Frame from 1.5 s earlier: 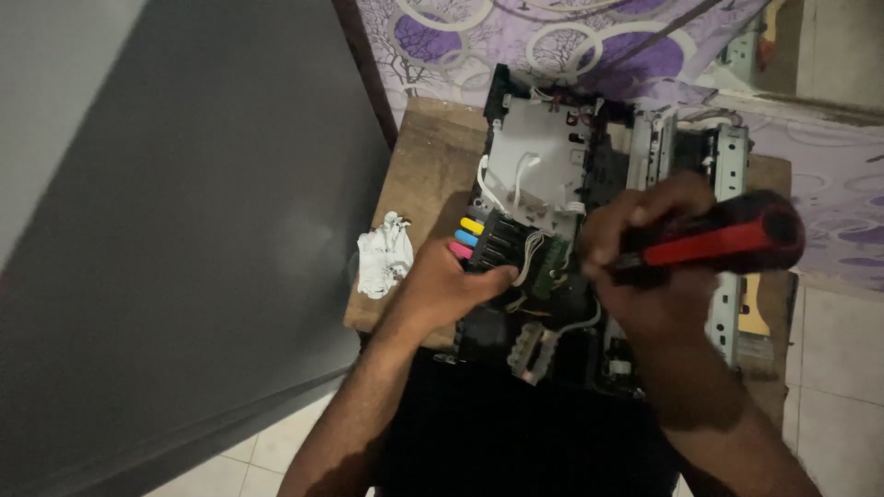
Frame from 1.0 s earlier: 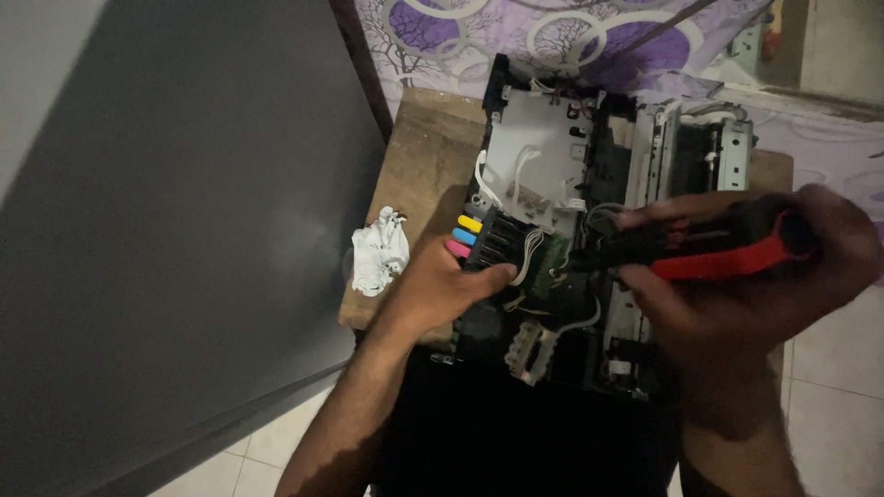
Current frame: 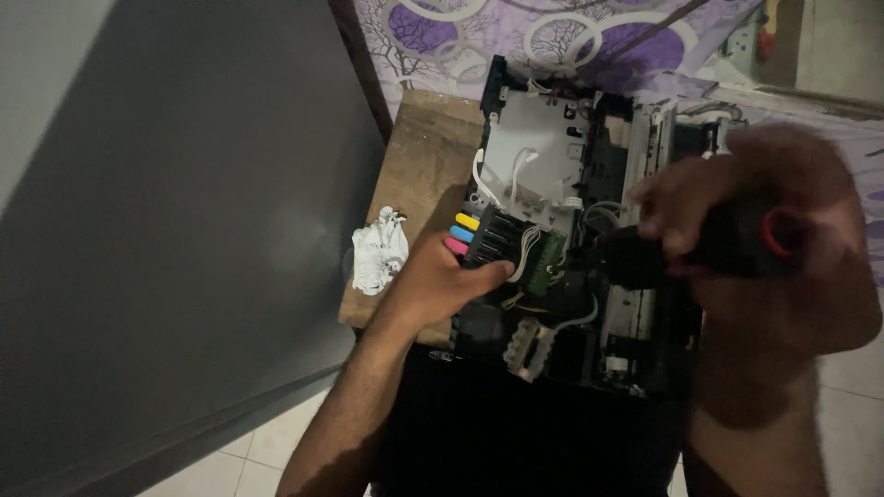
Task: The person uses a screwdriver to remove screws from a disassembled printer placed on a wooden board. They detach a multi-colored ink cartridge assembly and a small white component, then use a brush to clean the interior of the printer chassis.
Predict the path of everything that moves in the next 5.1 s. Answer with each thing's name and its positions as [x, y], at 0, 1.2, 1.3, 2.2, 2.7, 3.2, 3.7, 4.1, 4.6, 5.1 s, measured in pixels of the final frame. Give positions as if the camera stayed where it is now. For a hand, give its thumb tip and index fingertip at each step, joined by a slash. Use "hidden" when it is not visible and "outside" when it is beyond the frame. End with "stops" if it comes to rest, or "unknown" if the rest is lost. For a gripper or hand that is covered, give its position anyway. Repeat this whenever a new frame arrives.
red and black screwdriver: [704, 246] [658, 247] [650, 242] [670, 207] [637, 226] [651, 249] [659, 257] [653, 220] stops
small green circuit board: [546, 262] [522, 260] [521, 260] [531, 252] stops
left hand: [511, 267]/[470, 279] [482, 271]/[531, 220] [482, 261]/[529, 222] [531, 283]/[520, 216] [533, 283]/[520, 215] [533, 280]/[519, 217] [545, 271]/[517, 216] [535, 270]/[520, 218] [535, 269]/[526, 220] [535, 268]/[529, 221]
right hand: [809, 245]/[735, 145] [688, 291]/[670, 203] [697, 290]/[668, 197] [745, 216]/[745, 129] [716, 272]/[645, 149] [630, 323]/[668, 189] [650, 329]/[720, 208] [779, 149]/[661, 108] [693, 209]/[655, 96] [791, 183]/[666, 95]

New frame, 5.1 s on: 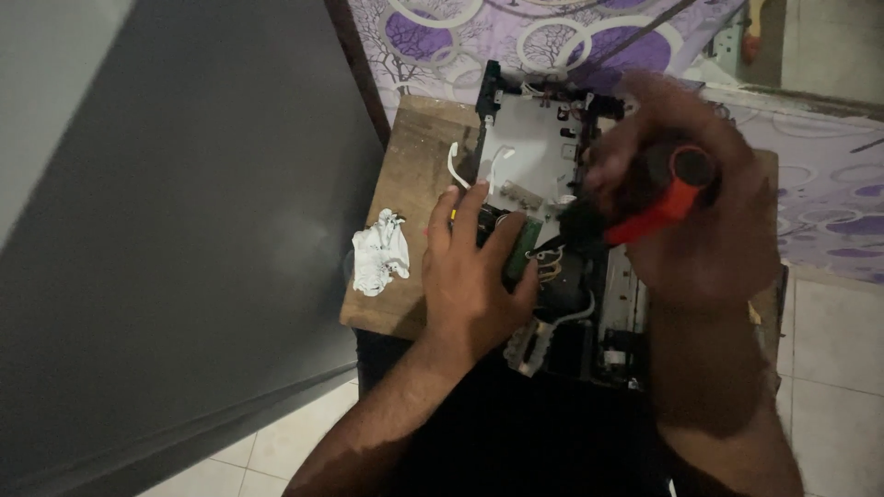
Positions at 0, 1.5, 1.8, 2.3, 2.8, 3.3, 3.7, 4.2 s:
red and black screwdriver: [635, 202] [636, 237] [669, 230] [790, 186] [629, 169] [867, 194] [825, 224] hidden
multi-colored ink cartridge assembly: [488, 229] [489, 229] [490, 229] [487, 229] [484, 224] [484, 241] [499, 244] [476, 228]
small green circuit board: [522, 247] [522, 249] [523, 249] [523, 250] [521, 248] [521, 265] stops
left hand: [529, 263]/[521, 217] [531, 262]/[521, 216] [531, 263]/[523, 219] [532, 264]/[521, 218] [535, 273]/[515, 212] [530, 285]/[510, 212] [538, 280]/[484, 200] [567, 364]/[491, 254]
right hand: [757, 166]/[643, 90] [679, 280]/[660, 178] [817, 178]/[698, 184] outside/[841, 99] [715, 103]/[651, 118] [879, 116]/outside [816, 169]/[807, 176] unknown

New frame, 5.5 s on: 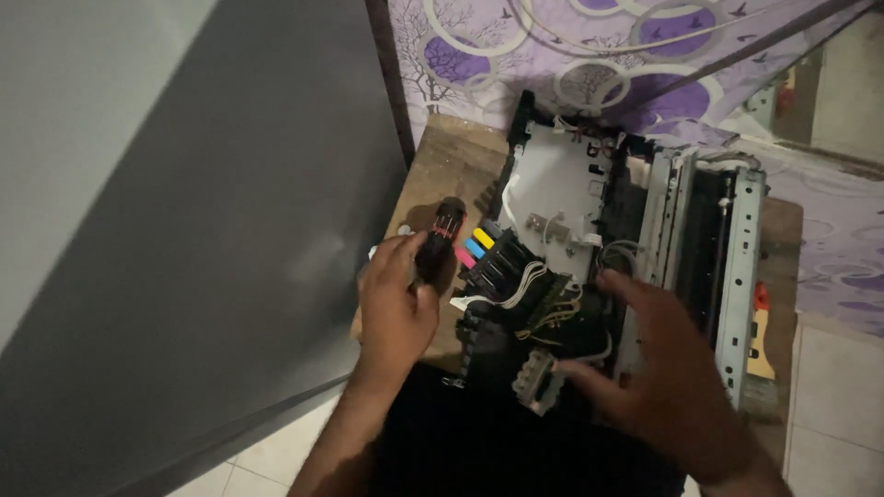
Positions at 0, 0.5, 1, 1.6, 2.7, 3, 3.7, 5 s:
multi-colored ink cartridge assembly: [503, 269] [508, 274] [489, 257] [442, 270] [490, 291] [504, 331] [480, 403] [509, 406]
small green circuit board: [543, 302] [548, 303] [624, 266] [568, 204] [566, 239] stops
left hand: [420, 290]/[426, 236] [518, 298]/[471, 249] [489, 281]/[483, 251] [425, 281]/[425, 250] [491, 327]/[473, 272] [519, 378]/[480, 313] [461, 434]/[481, 369] [509, 424]/[511, 336]
right hand: [565, 373]/[608, 275] [516, 337]/[563, 256] [608, 302]/[617, 228] [550, 227]/[569, 172] [528, 422]/[607, 312] [518, 430]/[597, 315] [552, 379]/[538, 338] [559, 446]/[564, 389]

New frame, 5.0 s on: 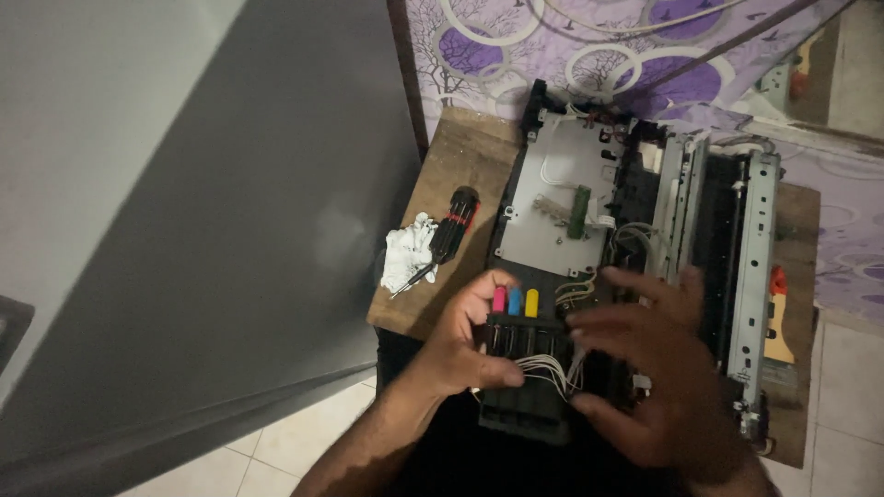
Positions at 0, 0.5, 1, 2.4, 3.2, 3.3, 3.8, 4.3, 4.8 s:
multi-colored ink cartridge assembly: [525, 362] [525, 347] [522, 342] stops
left hand: [524, 379]/[525, 301] [522, 359]/[516, 288] [525, 333]/[522, 286] [519, 338]/[525, 282] [524, 339]/[530, 288] [522, 340]/[528, 292] [520, 340]/[522, 296] [520, 347]/[525, 291] [521, 331]/[525, 295]
right hand: [573, 400]/[577, 348] [575, 368]/[575, 360] [572, 367]/[570, 364] [566, 361]/[571, 370] [560, 357]/[567, 368] [566, 368]/[563, 360] [559, 373]/[563, 361] [561, 362]/[566, 362] [563, 365]/[564, 366]

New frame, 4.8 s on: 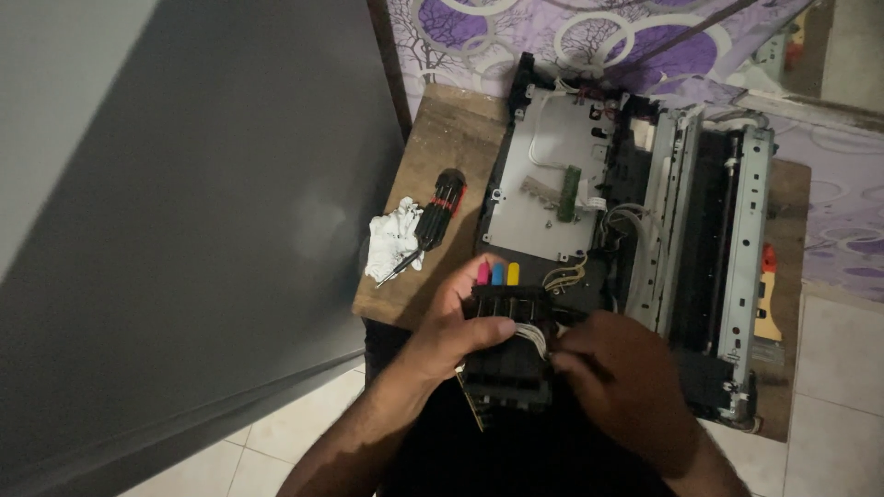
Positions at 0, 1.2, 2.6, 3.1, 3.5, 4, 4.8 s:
multi-colored ink cartridge assembly: [507, 338] [522, 334] [526, 342] [524, 340] [528, 344] [523, 334] [525, 332]
left hand: [512, 326]/[515, 287] [489, 337]/[513, 269] [522, 379]/[523, 279] [520, 380]/[517, 278] [525, 387]/[523, 281] [525, 372]/[517, 274] [526, 368]/[521, 281]
right hand: [556, 356]/[556, 356] [618, 324]/[620, 284] [546, 415]/[555, 350] [547, 410]/[557, 357] [545, 412]/[550, 366] [548, 402]/[553, 352] [566, 374]/[567, 334]

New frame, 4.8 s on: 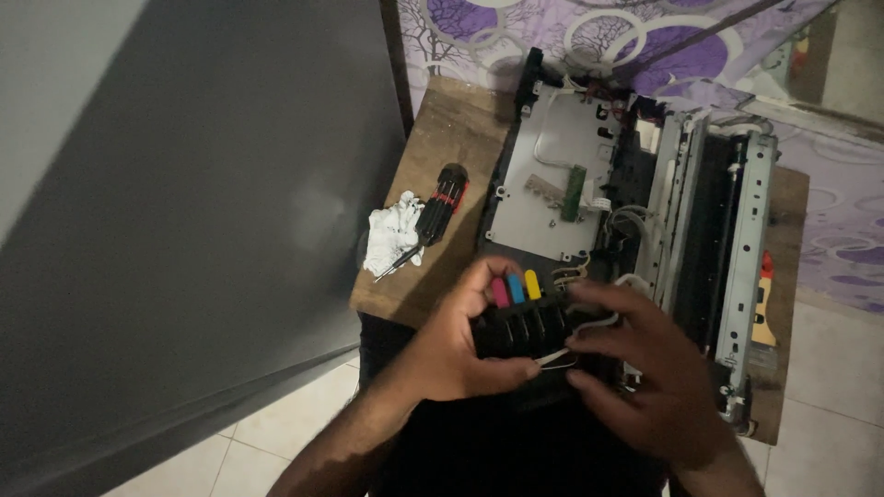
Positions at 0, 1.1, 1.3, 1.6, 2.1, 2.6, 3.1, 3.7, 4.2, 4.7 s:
multi-colored ink cartridge assembly: [532, 334] [526, 329] [483, 287] [435, 150] [459, 116] [475, 120] stops
left hand: [534, 370]/[531, 282] [520, 347]/[519, 253] [479, 306]/[473, 214] [430, 148]/[402, 96] [463, 104]/[431, 93] [471, 137]/[455, 123] [392, 236]/[395, 221] [432, 284]/[442, 273] [481, 282]/[490, 266] [558, 298]/[554, 296]
right hand: [570, 376]/[574, 337] [544, 407]/[567, 303] [577, 401]/[606, 301] [758, 384]/[731, 326] [769, 362]/[754, 340] [785, 348]/[778, 336] [835, 368]/[789, 378] [817, 379]/[827, 379] [782, 368]/[781, 382] [742, 376]/[746, 384]

